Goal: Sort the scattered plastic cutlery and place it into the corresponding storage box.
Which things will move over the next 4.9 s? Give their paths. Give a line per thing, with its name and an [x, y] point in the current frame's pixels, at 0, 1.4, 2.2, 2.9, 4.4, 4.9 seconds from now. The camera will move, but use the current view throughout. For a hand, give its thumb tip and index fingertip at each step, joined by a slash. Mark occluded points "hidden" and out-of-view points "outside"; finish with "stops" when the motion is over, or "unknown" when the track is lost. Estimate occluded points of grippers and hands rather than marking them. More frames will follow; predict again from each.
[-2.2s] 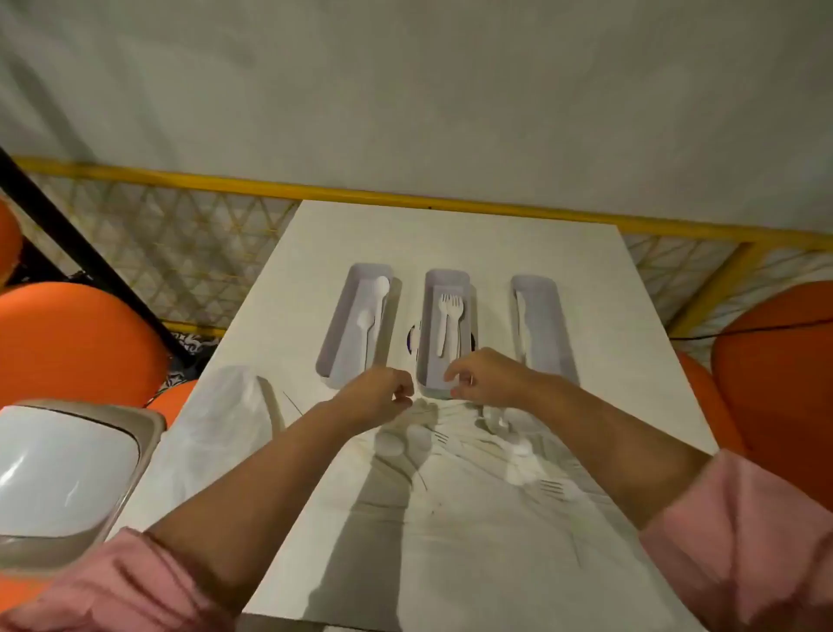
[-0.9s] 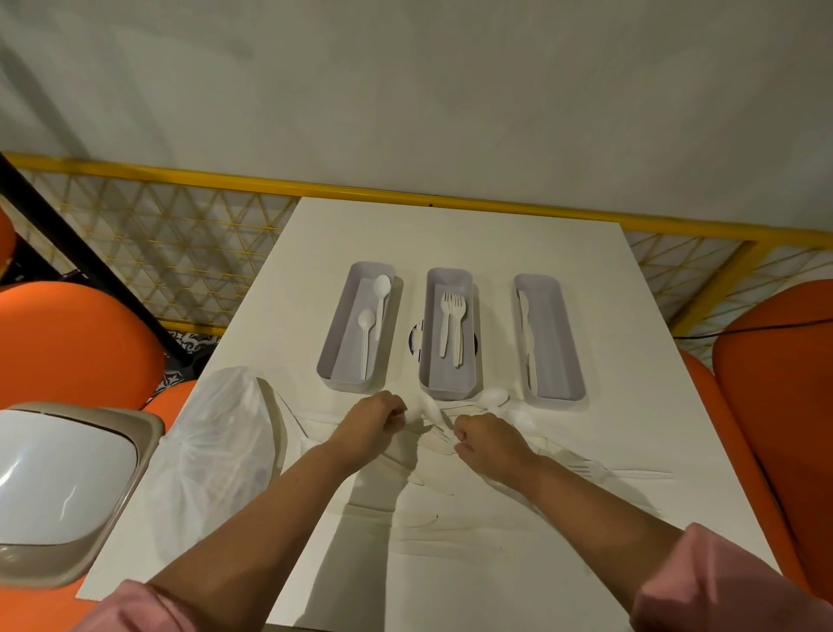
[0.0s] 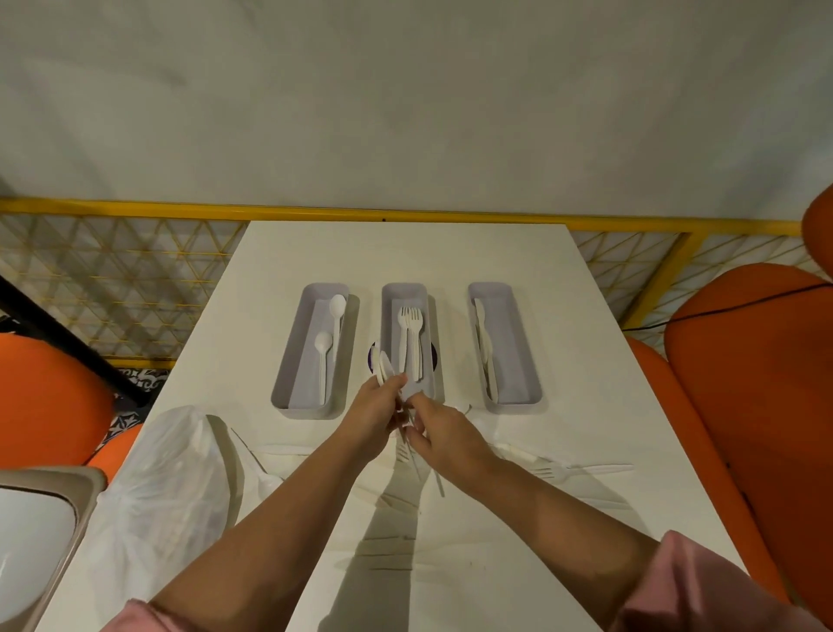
white plastic spoon: [392, 390] [423, 414] [421, 415] [412, 406] [327, 301] [312, 313]
white plastic spoon: hidden [461, 395] [419, 403] hidden hidden hidden
white plastic spoon: hidden hidden [486, 445] [470, 412] [329, 303] hidden
left hand: [406, 376]/[415, 380] [430, 368]/[434, 382] [423, 384]/[427, 378] [423, 374]/[431, 372] [340, 316]/[352, 328] [322, 329]/[322, 341]
right hand: [404, 417]/[401, 397] [476, 401]/[478, 409] [477, 436]/[474, 432] [460, 421]/[468, 419] [336, 332]/[331, 343] [338, 352]/[335, 328]

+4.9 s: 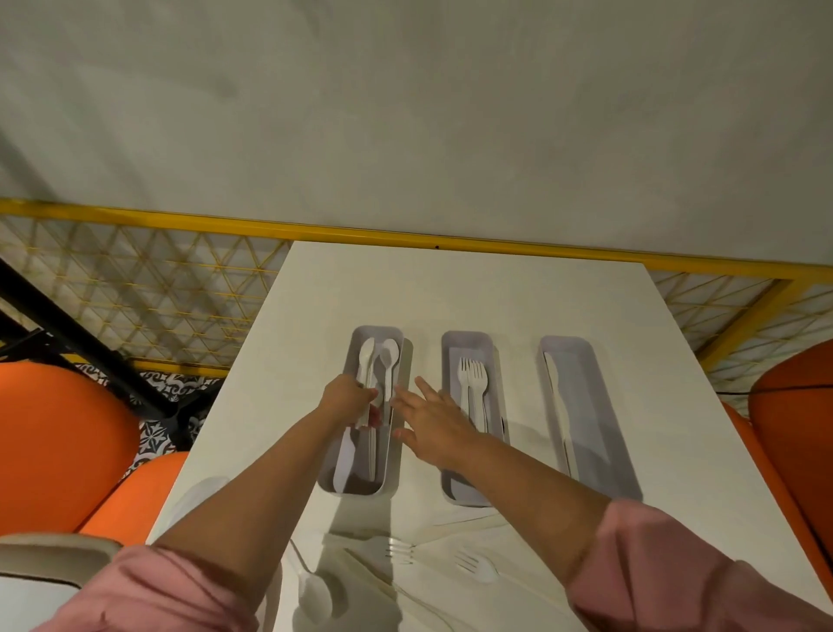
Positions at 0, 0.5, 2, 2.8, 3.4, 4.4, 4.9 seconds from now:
white plastic spoon: [366, 371] [370, 367] [380, 396] stops
cream plastic knife: [397, 593] [397, 593] [397, 593] [416, 587] [400, 540] [377, 540] [353, 552]
cream plastic knife: hidden hidden hidden [442, 558] [418, 513] [376, 549] hidden
left hand: [375, 389]/[373, 401] [375, 389]/[372, 403] [380, 583]/[393, 557] [382, 563]/[389, 560] [392, 559]/[401, 559] [372, 497]/[382, 498] [356, 515]/[371, 516]
right hand: [395, 425]/[391, 391] [397, 428]/[392, 398] [438, 556]/[441, 541] [467, 557]/[469, 573] [445, 533]/[449, 553] [407, 555]/[406, 578] [442, 598]/[440, 577]

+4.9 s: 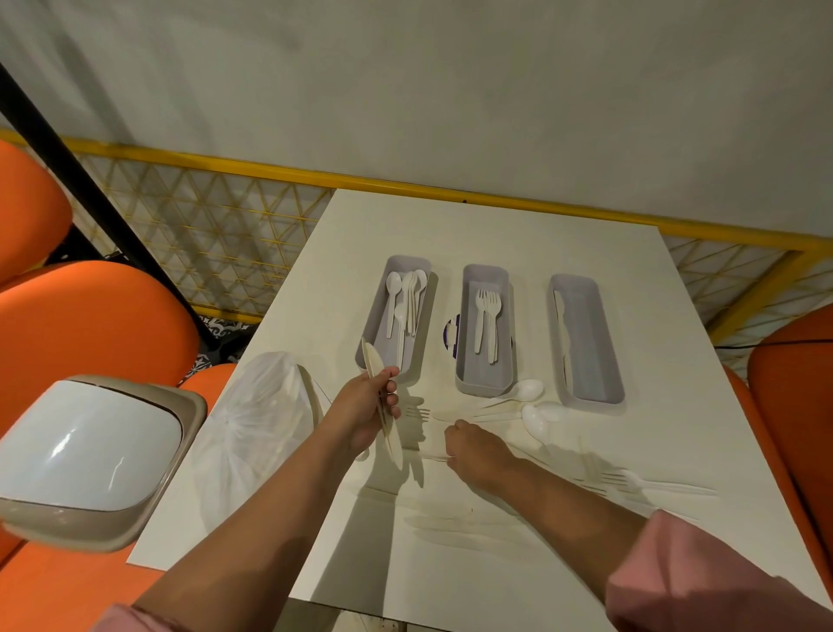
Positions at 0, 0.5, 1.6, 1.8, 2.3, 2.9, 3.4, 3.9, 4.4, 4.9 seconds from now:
cream plastic knife: [384, 404] [393, 406] [401, 416] [403, 416] [425, 412] [473, 389] [524, 347] [584, 336] [566, 334] [567, 334]
cream plastic knife: [432, 456] [413, 376] [403, 419] hidden hidden hidden hidden hidden hidden hidden
cream plastic knife: [410, 498] [410, 498] [410, 498] [423, 490] [454, 397] [483, 386] hidden hidden hidden hidden
left hand: [389, 373]/[401, 372] [402, 368]/[409, 378] [409, 394]/[421, 394] [412, 395]/[426, 397] [441, 384]/[459, 398] [492, 356]/[505, 366] [539, 319]/[546, 331] [569, 358]/[565, 337] [565, 376]/[566, 341] [563, 352]/[563, 337]
right hand: [451, 452]/[450, 441] [422, 399]/[427, 393] [450, 507]/[459, 500] [455, 485]/[459, 486] [461, 370]/[448, 368] [501, 333]/[497, 334] [535, 347]/[524, 342] [591, 343]/[586, 333] [580, 353]/[585, 340] [566, 327]/[562, 310]

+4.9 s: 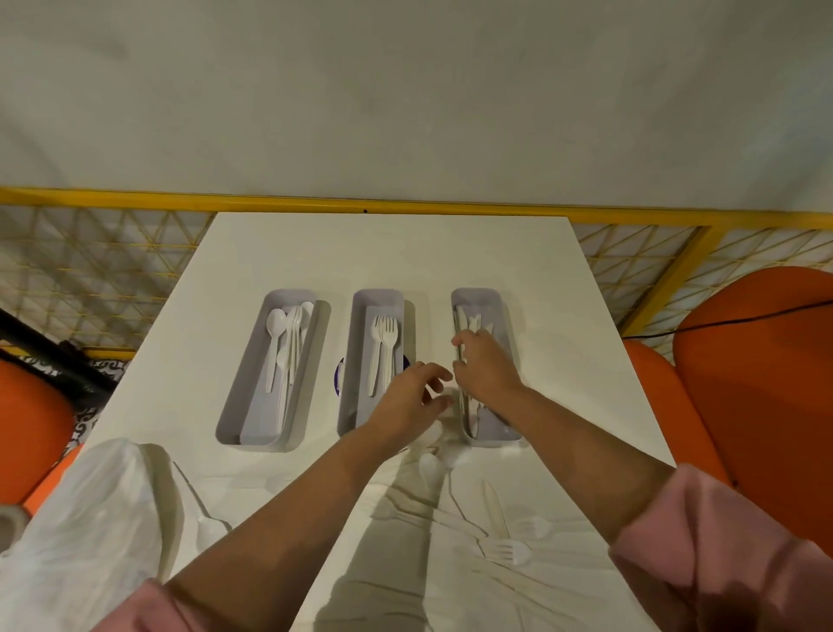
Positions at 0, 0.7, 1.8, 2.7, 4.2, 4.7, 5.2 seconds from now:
cream plastic knife: [389, 588] [389, 588] [389, 588] [384, 536] [359, 459] [426, 400] [503, 359]
cream plastic knife: [382, 621] [382, 621] [382, 621] [399, 548] [401, 447] [432, 414] [504, 359]
left hand: [450, 393]/[452, 373] [357, 538]/[348, 539] [374, 592]/[374, 555] [359, 547]/[356, 558] [369, 425]/[382, 440] [435, 379]/[449, 397] [474, 359]/[473, 352]
right hand: [457, 359]/[454, 338] [393, 517]/[394, 516] [410, 554]/[419, 564] [392, 553]/[399, 543] [395, 451]/[404, 460] [430, 404]/[435, 407] [501, 375]/[491, 379]

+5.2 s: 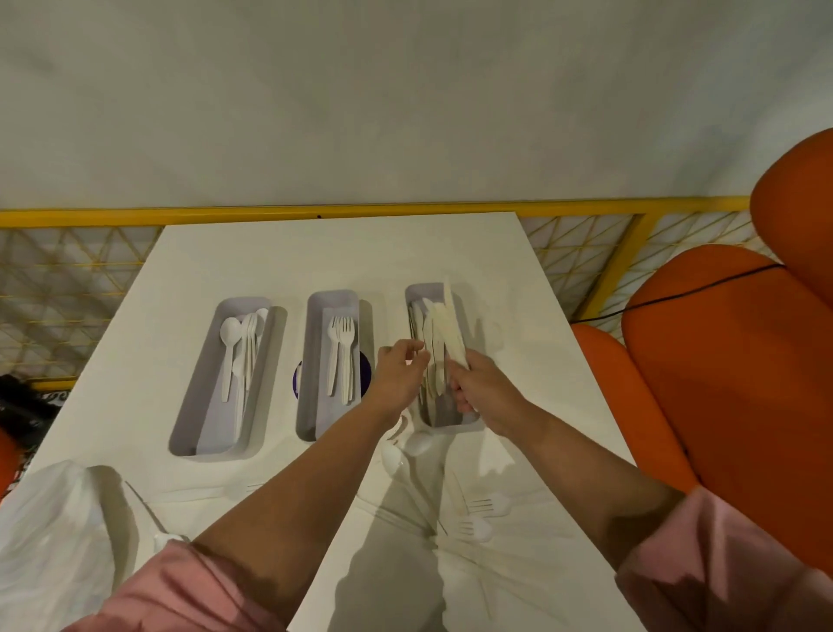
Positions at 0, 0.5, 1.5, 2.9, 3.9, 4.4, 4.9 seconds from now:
white plastic fork: [495, 532] [495, 532] [495, 532] [457, 506] [360, 462] [263, 457] [248, 467]
white plastic fork: [510, 503] [510, 503] [510, 503] [508, 508] [364, 468] hidden hidden
white plastic fork: [350, 504] [350, 504] [350, 504] [350, 504] [347, 501] [346, 500] [270, 476]
left hand: [425, 348]/[426, 342] [413, 397]/[414, 351] [426, 415]/[432, 404] [462, 490]/[459, 487] [350, 424]/[360, 429] [271, 424]/[282, 428] [232, 402]/[277, 415]
right hand: [450, 360]/[440, 365] [447, 363]/[444, 349] [493, 472]/[486, 462] [491, 502]/[487, 501] [349, 453]/[346, 481] [358, 502]/[366, 501] [259, 452]/[263, 460]

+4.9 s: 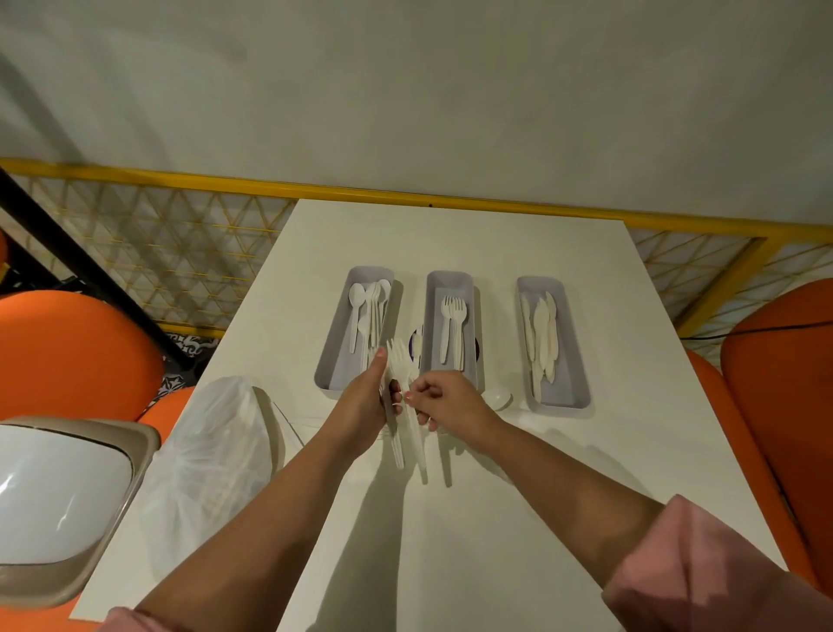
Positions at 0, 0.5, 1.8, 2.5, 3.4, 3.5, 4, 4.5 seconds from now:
white plastic fork: [392, 404] [387, 377] [424, 374] [434, 361] [454, 317] [456, 317] [442, 308] [440, 304]
white plastic fork: [413, 414] [387, 377] hidden hidden hidden hidden hidden hidden
white plastic fork: hidden hidden [371, 435] [416, 365] [453, 315] [456, 315] [441, 306] hidden
left hand: [386, 347]/[414, 367] [393, 351]/[408, 370] [359, 432]/[374, 423] [413, 356]/[414, 361] [429, 329]/[424, 323] [426, 337]/[424, 324] [423, 343]/[426, 322] [412, 332]/[416, 325]
right hand: [404, 393]/[407, 400] [389, 370]/[399, 380] [422, 371]/[413, 373] [424, 358]/[419, 360] [453, 325]/[463, 297] [457, 326]/[469, 293] [433, 338]/[447, 312] [435, 321]/[433, 323]

